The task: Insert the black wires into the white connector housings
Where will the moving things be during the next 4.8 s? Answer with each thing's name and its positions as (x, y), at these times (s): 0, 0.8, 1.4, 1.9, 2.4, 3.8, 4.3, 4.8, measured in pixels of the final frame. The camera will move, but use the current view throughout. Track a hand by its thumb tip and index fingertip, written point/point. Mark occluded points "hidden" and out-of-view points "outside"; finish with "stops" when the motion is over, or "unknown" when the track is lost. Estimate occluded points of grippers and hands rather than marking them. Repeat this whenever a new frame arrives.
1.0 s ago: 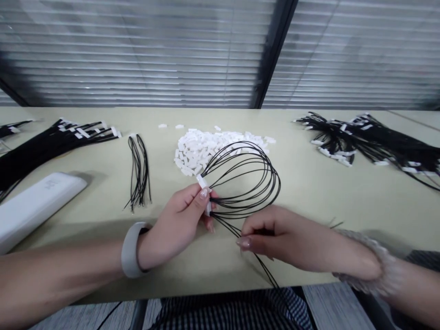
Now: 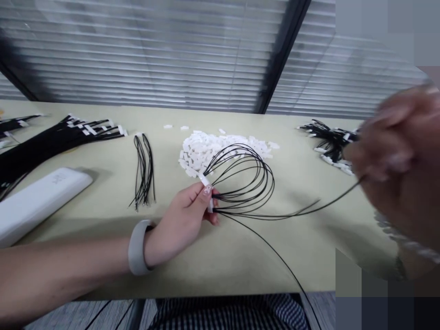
looped black wire harness with white connectors: (237, 183) (232, 195) (241, 184) (258, 202) (257, 202) (230, 184) (231, 185) (231, 192)
left hand: (212, 188)/(219, 199) (217, 195)/(223, 208) (215, 191)/(222, 200) (259, 210)/(266, 204) (220, 207)/(223, 211) (210, 182)/(216, 195) (212, 184)/(217, 196) (214, 188)/(218, 203)

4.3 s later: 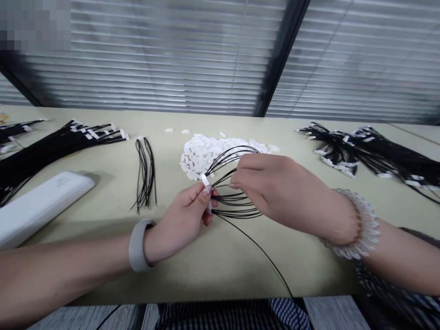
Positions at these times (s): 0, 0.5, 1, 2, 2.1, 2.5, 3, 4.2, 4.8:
looped black wire harness with white connectors: (232, 188) (232, 195) (236, 180) (229, 189) (229, 189) (229, 191) (228, 200) hidden hidden
black wire bundle with white connector: (145, 173) (145, 173) (145, 173) (145, 173) (145, 173) (145, 173) (145, 173) (145, 176) (147, 196)
left hand: (213, 187)/(218, 198) (216, 191)/(220, 205) (209, 185)/(216, 195) (212, 189)/(218, 200) (212, 189)/(218, 202) (214, 192)/(220, 204) (216, 195)/(221, 208) (149, 140)/(147, 137) (164, 123)/(158, 128)
right hand: (246, 183)/(249, 193) (238, 187)/(240, 194) (273, 241)/(282, 245) (237, 181)/(244, 193) (236, 182)/(245, 194) (237, 184)/(246, 196) (227, 190)/(238, 201) (306, 127)/(311, 95) (238, 166)/(231, 133)

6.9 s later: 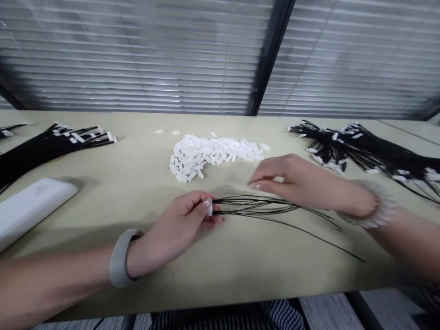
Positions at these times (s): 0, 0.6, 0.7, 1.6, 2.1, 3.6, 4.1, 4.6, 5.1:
black wire bundle with white connector: (260, 206) (263, 213) (263, 216) (258, 219) (256, 218) (263, 212) (253, 218) (246, 225) (243, 234)
white connector housing: hidden hidden hidden (199, 172) (215, 196) (207, 195) (209, 199) (211, 201) (211, 205)
left hand: (216, 201)/(218, 212) (216, 206)/(222, 215) (215, 208)/(221, 216) (219, 219)/(225, 218) (222, 217)/(218, 215) (218, 205)/(213, 214) (217, 209)/(216, 217) (221, 212)/(218, 221) (224, 215)/(218, 230)

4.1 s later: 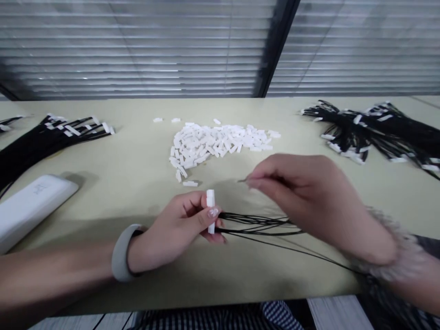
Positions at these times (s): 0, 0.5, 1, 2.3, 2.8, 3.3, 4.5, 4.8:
black wire bundle with white connector: (260, 223) (251, 228) (248, 236) (270, 220) (259, 223) (255, 228) (256, 244) (253, 239)
white connector housing: (210, 198) (213, 201) (214, 206) (211, 198) (212, 200) (213, 204) (219, 209) (216, 205)
left hand: (220, 210)/(219, 217) (223, 213)/(220, 222) (227, 217)/(221, 232) (223, 208)/(219, 216) (225, 212)/(220, 221) (227, 215)/(221, 228) (230, 222)/(224, 241) (226, 215)/(220, 231)
right hand: (263, 176)/(256, 171) (242, 193)/(238, 198) (237, 202)/(233, 210) (362, 112)/(345, 81) (254, 188)/(263, 202) (246, 193)/(248, 202) (244, 204)/(239, 207) (242, 202)/(242, 207)

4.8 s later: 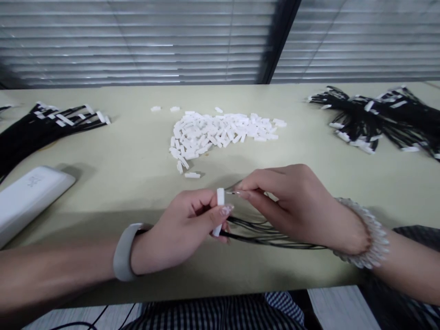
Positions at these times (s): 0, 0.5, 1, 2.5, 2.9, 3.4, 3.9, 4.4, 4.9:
black wire bundle with white connector: (261, 233) (265, 233) (263, 236) (269, 205) (262, 199) (263, 202) (261, 222) (261, 230) (260, 196)
white connector housing: (221, 197) (221, 197) (222, 200) (208, 184) (204, 179) (210, 186) (217, 194) (220, 200) (207, 183)
left hand: (232, 208)/(226, 225) (235, 207)/(228, 225) (234, 211)/(228, 230) (222, 189)/(221, 202) (216, 184)/(218, 195) (223, 193)/(220, 205) (230, 204)/(222, 217) (234, 211)/(226, 227) (222, 190)/(221, 202)
right hand: (250, 194)/(249, 199) (248, 189)/(248, 195) (247, 194)/(251, 202) (253, 199)/(261, 215) (276, 162)/(274, 168) (280, 175)/(270, 170) (256, 184)/(254, 190) (249, 193)/(245, 197) (282, 176)/(297, 185)

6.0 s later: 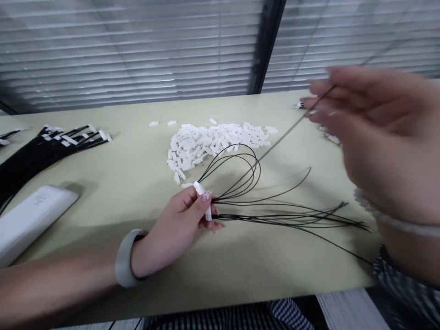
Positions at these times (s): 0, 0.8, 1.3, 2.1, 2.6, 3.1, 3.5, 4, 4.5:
black wire bundle with white connector: (249, 197) (247, 210) (246, 213) (247, 195) (249, 194) (246, 188) (246, 190) (245, 221) (245, 224)
white connector housing: (199, 189) (210, 200) (210, 203) (198, 192) (198, 191) (195, 186) (197, 186) (210, 203) (211, 204)
left hand: (211, 194)/(213, 204) (223, 207)/(221, 219) (224, 211)/(221, 227) (211, 196)/(214, 205) (210, 196)/(214, 203) (207, 190)/(211, 197) (208, 191)/(212, 199) (222, 211)/(220, 226) (223, 214)/(220, 228)
right hand: (331, 111)/(311, 100) (246, 185)/(244, 194) (242, 189)/(239, 194) (267, 184)/(284, 194) (259, 190)/(264, 199) (376, 90)/(382, 43) (333, 124)/(328, 136) (241, 193)/(234, 197) (241, 195)/(231, 199)

